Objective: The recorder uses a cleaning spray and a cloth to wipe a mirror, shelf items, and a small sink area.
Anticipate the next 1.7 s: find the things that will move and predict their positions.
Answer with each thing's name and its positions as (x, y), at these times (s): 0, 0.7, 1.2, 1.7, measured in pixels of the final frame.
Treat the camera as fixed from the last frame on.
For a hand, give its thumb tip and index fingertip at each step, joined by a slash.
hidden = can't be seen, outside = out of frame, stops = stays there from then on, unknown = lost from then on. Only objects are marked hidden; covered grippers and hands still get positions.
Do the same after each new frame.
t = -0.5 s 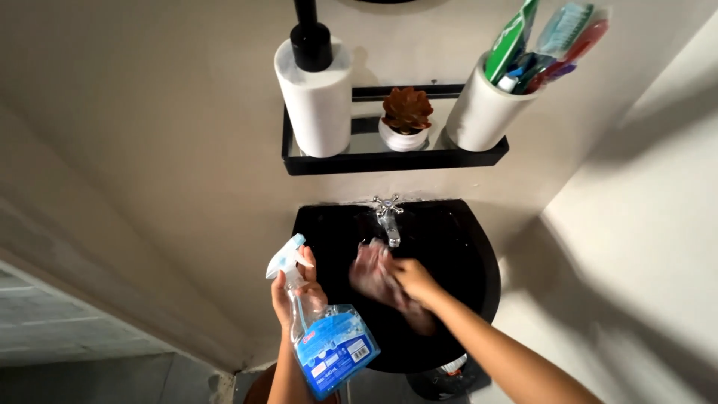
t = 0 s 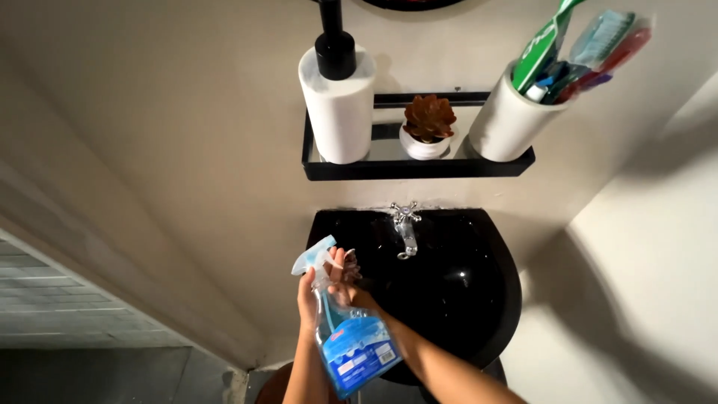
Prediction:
blue cleaning spray bottle: (350, 334) (335, 317) (339, 319) (348, 322)
pink cleaning cloth: (351, 269) (417, 312) (378, 316) (393, 259)
left hand: (311, 272)/(332, 250) (301, 256)/(320, 244) (312, 254)/(334, 245) (319, 254)/(342, 242)
right hand: (332, 274)/(334, 257) (408, 316)/(405, 300) (385, 310)/(370, 318) (383, 281)/(372, 272)

